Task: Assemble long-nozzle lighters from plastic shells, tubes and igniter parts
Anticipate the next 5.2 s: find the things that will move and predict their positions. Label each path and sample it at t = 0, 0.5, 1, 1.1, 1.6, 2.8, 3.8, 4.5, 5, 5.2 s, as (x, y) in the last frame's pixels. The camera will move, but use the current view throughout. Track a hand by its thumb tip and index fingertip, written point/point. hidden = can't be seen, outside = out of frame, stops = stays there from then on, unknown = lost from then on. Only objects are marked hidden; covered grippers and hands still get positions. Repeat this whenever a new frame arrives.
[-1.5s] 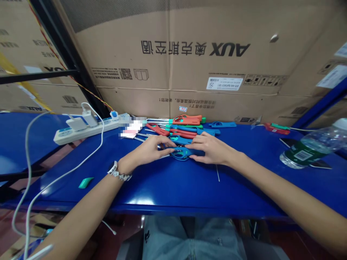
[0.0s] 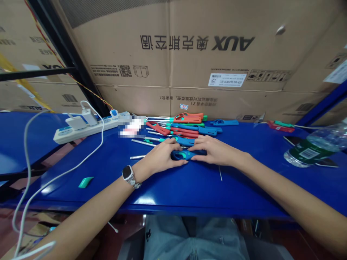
blue long-nozzle lighter: (183, 155) (183, 155) (185, 153) (185, 154) (184, 153) (182, 151) (125, 149) (131, 150) (126, 131) (140, 130)
left hand: (187, 162)/(183, 154) (189, 163)/(185, 152) (186, 160)/(184, 150) (186, 160)/(186, 149) (187, 160)/(186, 150) (181, 151)/(175, 142) (146, 128)/(140, 137) (153, 126)/(149, 136) (141, 131)/(141, 133) (152, 128)/(152, 131)
right hand: (191, 159)/(186, 154) (192, 159)/(187, 154) (193, 158)/(190, 153) (193, 158)/(190, 153) (192, 157)/(190, 153) (185, 150)/(188, 152) (151, 136)/(153, 138) (153, 133)/(154, 136) (164, 141)/(167, 147) (165, 141)/(167, 148)

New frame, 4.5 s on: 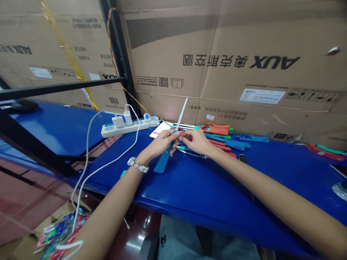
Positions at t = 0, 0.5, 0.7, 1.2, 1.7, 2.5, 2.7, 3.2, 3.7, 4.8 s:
blue long-nozzle lighter: (166, 152) (162, 135) (171, 135) (182, 125) (174, 137) (155, 134) (154, 136) (164, 142) (181, 141) (181, 146)
small green plastic collar: (124, 173) (124, 173) (124, 173) (124, 173) (124, 173) (124, 173) (174, 167) (210, 143) (239, 137) (235, 142)
left hand: (187, 134)/(181, 141) (173, 135)/(171, 137) (182, 134)/(180, 136) (193, 124)/(187, 129) (183, 135)/(180, 136) (167, 132)/(169, 130) (167, 134)/(169, 131) (178, 142)/(180, 139) (197, 142)/(193, 144) (197, 147)/(194, 148)
right hand: (181, 139)/(181, 142) (192, 148)/(194, 155) (193, 149)/(194, 155) (200, 154)/(202, 158) (193, 162)/(199, 167) (186, 166)/(187, 163) (174, 171)/(173, 165) (207, 144)/(204, 141) (235, 133)/(234, 138) (231, 141)/(232, 145)

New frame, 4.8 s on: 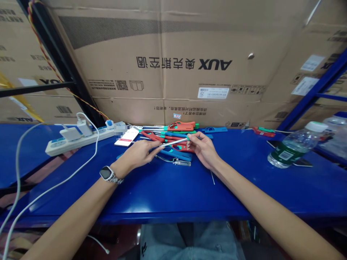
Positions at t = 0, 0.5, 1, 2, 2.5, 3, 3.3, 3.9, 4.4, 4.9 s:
blue long-nozzle lighter: (147, 149) (145, 149) (148, 149) (157, 152) (169, 145) (167, 146) (174, 145) (178, 156) (169, 171) (174, 167)
small green plastic collar: (189, 136) (189, 139) (177, 143) (170, 149) (187, 140) (182, 141) (193, 135) (170, 149) (155, 174) (156, 166)
black and yellow screwdriver: (212, 176) (212, 176) (212, 176) (212, 176) (212, 176) (212, 176) (212, 176) (212, 176) (212, 176) (206, 153)
left hand: (163, 147)/(163, 149) (162, 147)/(163, 144) (165, 148)/(165, 147) (168, 153)/(172, 141) (165, 147)/(163, 146) (161, 150)/(161, 146) (170, 149)/(171, 146) (120, 133)/(136, 146) (142, 130)/(142, 148) (161, 140)/(155, 155)
right hand: (189, 136)/(192, 139) (187, 137)/(192, 142) (182, 144)/(179, 141) (167, 142)/(176, 151) (186, 132)/(193, 142) (180, 134)/(187, 143) (178, 131)/(183, 140) (171, 160)/(174, 157) (167, 175)/(164, 159) (196, 151)/(195, 146)

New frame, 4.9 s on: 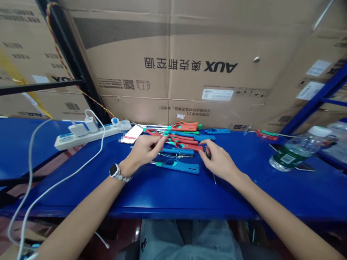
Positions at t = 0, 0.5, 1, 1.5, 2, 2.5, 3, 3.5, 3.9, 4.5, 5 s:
black and yellow screwdriver: (208, 153) (209, 153) (169, 124) (165, 132) (181, 128) (176, 133) (178, 136) (197, 128) (202, 129) (203, 129) (210, 126)
left hand: (166, 139)/(159, 153) (191, 143)/(178, 152) (171, 128)/(167, 133) (169, 133)/(164, 137) (166, 129)/(163, 134) (164, 130)/(159, 139) (166, 132)/(163, 140) (175, 154)/(172, 147) (177, 149)/(174, 151) (177, 149)/(175, 152) (186, 152)/(182, 152)
right hand: (198, 151)/(197, 146) (207, 157)/(207, 148) (163, 134)/(172, 117) (157, 138)/(161, 133) (171, 131)/(176, 128) (166, 137)/(171, 130) (168, 139)/(174, 134) (187, 129)/(193, 128) (192, 129)/(198, 129) (192, 129)/(199, 129) (196, 128)/(200, 126)

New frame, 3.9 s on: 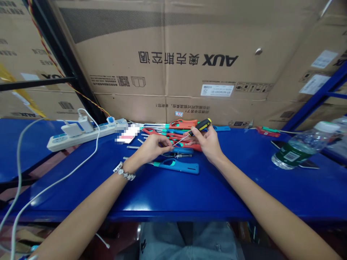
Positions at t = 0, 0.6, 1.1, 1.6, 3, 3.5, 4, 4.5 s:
black and yellow screwdriver: (201, 126) (202, 126) (208, 123) (207, 124) (198, 132) (192, 131) (193, 129) (192, 132)
left hand: (176, 148)/(172, 150) (175, 149)/(173, 152) (184, 151)/(181, 152) (184, 169)/(179, 162) (202, 130)/(199, 130) (208, 127)/(196, 125) (207, 126)/(198, 122) (190, 132)/(193, 132)
right hand: (190, 127)/(197, 127) (190, 127)/(198, 127) (195, 126)/(199, 123) (194, 128)/(198, 126) (182, 142)/(185, 137) (178, 145)/(188, 146) (181, 144)/(191, 144) (185, 145)/(188, 143)

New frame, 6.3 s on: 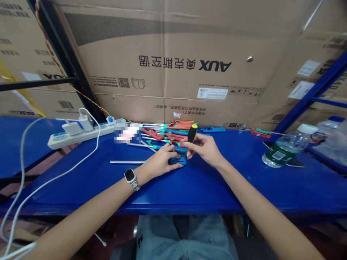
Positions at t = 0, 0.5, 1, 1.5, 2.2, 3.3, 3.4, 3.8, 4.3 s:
blue long-nozzle lighter: (166, 161) (166, 161) (165, 161) (165, 161) (165, 162) (168, 161) (168, 160) (175, 145) (172, 125)
black and yellow screwdriver: (192, 134) (192, 133) (193, 131) (195, 132) (187, 136) (204, 148) (201, 149) (207, 169) (207, 169)
left hand: (184, 165)/(180, 162) (184, 166)/(180, 162) (183, 166)/(179, 161) (183, 166)/(179, 161) (182, 166)/(179, 161) (177, 167)/(174, 159) (176, 166)/(173, 160) (180, 151)/(182, 144) (144, 136)/(149, 133)
right hand: (182, 144)/(185, 143) (184, 143)/(185, 144) (188, 140)/(186, 141) (181, 139)/(186, 137) (175, 141)/(183, 141) (203, 151)/(207, 159) (201, 151)/(206, 158) (177, 151)/(178, 147) (183, 127)/(184, 128)

